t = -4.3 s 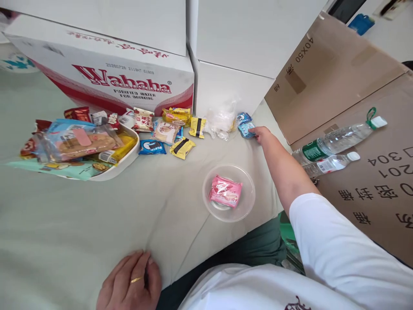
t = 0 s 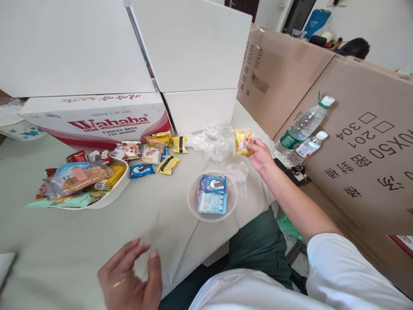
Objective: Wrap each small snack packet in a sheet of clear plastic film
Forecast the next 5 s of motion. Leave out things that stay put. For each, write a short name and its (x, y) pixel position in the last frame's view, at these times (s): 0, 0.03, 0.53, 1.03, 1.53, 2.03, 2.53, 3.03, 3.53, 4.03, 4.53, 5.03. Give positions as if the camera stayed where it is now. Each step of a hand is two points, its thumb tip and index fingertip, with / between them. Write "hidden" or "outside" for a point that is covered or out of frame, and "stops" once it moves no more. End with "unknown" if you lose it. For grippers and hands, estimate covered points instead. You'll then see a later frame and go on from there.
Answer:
yellow cake in clear wrapper: (243, 142) (244, 140) (299, 173) (245, 185) (200, 195) (204, 199) (235, 190) (241, 143) (229, 126) stops
clear round plastic bowl: (212, 197) (212, 197) (212, 197) (212, 197) (212, 197) (212, 197) (235, 189) (243, 147) (231, 130) stops
crumpled pile of clear plastic film: (213, 142) (213, 142) (213, 142) (222, 143) (208, 146) (209, 141) (213, 134) (202, 144) (203, 144) (199, 147) (199, 129) (200, 140)
clear plastic film sheet: hidden hidden hidden hidden hidden hidden hidden hidden hidden hidden (239, 147) (213, 181)
left hand: (153, 255)/(147, 249) (154, 250)/(148, 244) (236, 171)/(239, 160) (214, 144)/(217, 141) (189, 149)/(189, 145) (221, 161)/(227, 144) (227, 141)/(229, 131) (209, 145)/(210, 141) (206, 163)/(209, 151) (214, 166)/(221, 158) (210, 151)/(214, 135) (222, 197)/(206, 184)
right hand: (244, 142)/(248, 139) (247, 141)/(250, 138) (304, 176)/(304, 168) unknown

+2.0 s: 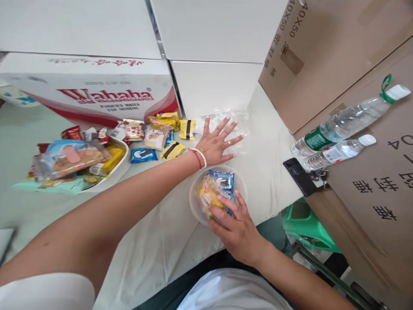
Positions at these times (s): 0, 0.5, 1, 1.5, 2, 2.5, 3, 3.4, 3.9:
yellow cake in clear wrapper: (210, 197) (246, 192) (258, 136) (247, 114) stops
clear round plastic bowl: (218, 196) (246, 190) (259, 141) (248, 119) stops
crumpled pile of clear plastic film: (223, 131) (226, 121) (213, 132) (214, 133) (209, 136) (212, 115) (212, 128) stops
clear plastic film sheet: hidden hidden hidden hidden hidden (257, 143) (221, 177) (216, 190) (207, 209)
left hand: (233, 155)/(242, 136) (241, 131)/(245, 120) (220, 134)/(221, 129) (216, 155)/(220, 142) (224, 160)/(233, 152) (221, 141)/(227, 123) (230, 199)/(213, 179) (187, 187)/(183, 192) (157, 203)/(156, 208)
right hand: (216, 231)/(206, 226) (266, 218)/(249, 211) (263, 151)/(254, 151) (236, 129)/(229, 124) (221, 107)/(222, 107) (262, 141)/(266, 140) (233, 183)/(234, 185) (238, 203)/(239, 206) (243, 203)/(243, 200)

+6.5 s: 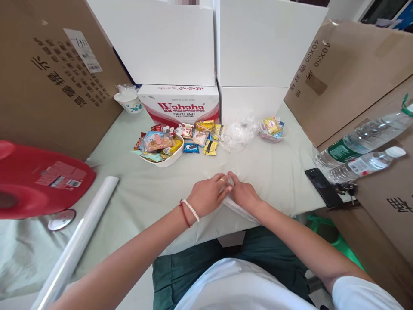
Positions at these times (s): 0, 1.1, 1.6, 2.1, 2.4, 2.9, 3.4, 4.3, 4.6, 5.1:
clear plastic film sheet: (226, 196) (224, 192) (228, 190) (229, 186) (222, 186) stops
beige biscuit packet: (199, 137) (199, 137) (199, 137) (199, 137) (199, 137) (199, 137) (197, 139) (223, 184) (231, 189) (218, 186)
right hand: (232, 192)/(223, 184) (292, 144)/(291, 146) (236, 197)/(230, 200) (235, 205)/(224, 201) (246, 197)/(231, 194) (245, 191)/(239, 185) (203, 140)/(198, 140) (220, 186)/(216, 176) (232, 193)/(225, 182) (221, 194)/(214, 183)

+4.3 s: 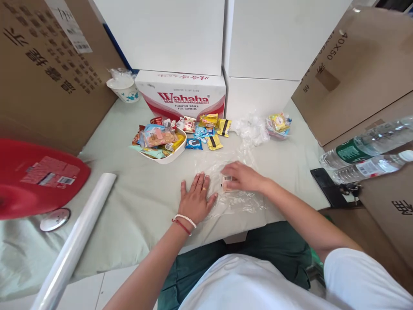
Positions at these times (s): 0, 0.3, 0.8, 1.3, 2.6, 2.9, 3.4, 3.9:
clear plastic film sheet: (231, 185) (231, 185) (231, 185) (225, 181) (221, 181) (232, 179) (237, 177) (234, 176)
beige biscuit packet: (228, 181) (236, 185) (223, 183) (227, 179) (223, 179) (228, 179) (227, 177) (226, 175)
left hand: (214, 192)/(209, 175) (214, 192)/(210, 175) (203, 190)/(201, 176) (197, 211)/(203, 207) unknown
right hand: (225, 183)/(220, 172) (237, 189)/(230, 178) (226, 190)/(219, 179) (252, 200)/(244, 200) (233, 185)/(220, 186) (230, 187)/(222, 188) (232, 190)/(225, 192) (248, 171)/(246, 171)

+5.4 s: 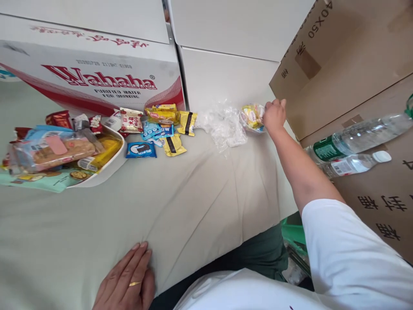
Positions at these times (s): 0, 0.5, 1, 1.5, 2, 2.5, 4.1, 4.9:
crumpled pile of clear plastic film: (223, 126) (223, 126) (223, 126) (223, 126) (218, 116) stops
clear plastic film sheet: hidden (218, 132) (190, 182) (184, 210) (149, 249) (148, 231) (179, 224) (225, 203)
left hand: (146, 266)/(152, 247) (147, 267)/(152, 250) (147, 249)/(179, 228) (187, 226)/(182, 217) (112, 270)/(139, 252) (93, 265)/(131, 226) (106, 209)/(108, 207) (204, 210)/(194, 212)

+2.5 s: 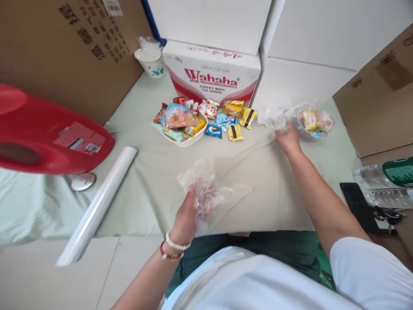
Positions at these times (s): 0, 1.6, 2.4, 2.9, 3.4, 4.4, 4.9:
clear plastic film sheet: (206, 189) (227, 194) (270, 189) (232, 194) (235, 197) (239, 196) (234, 195)
left hand: (196, 186)/(202, 179) (196, 160)/(195, 161) (262, 181)/(249, 183) (204, 195)/(198, 190) (225, 169)/(220, 166) (224, 189)/(224, 170) (223, 189)/(224, 171)
right hand: (276, 132)/(283, 124) (264, 174)/(264, 175) (256, 189)/(252, 192) (264, 184)/(263, 185) (267, 189)/(265, 188) (278, 178)/(276, 180) (228, 138)/(238, 134)

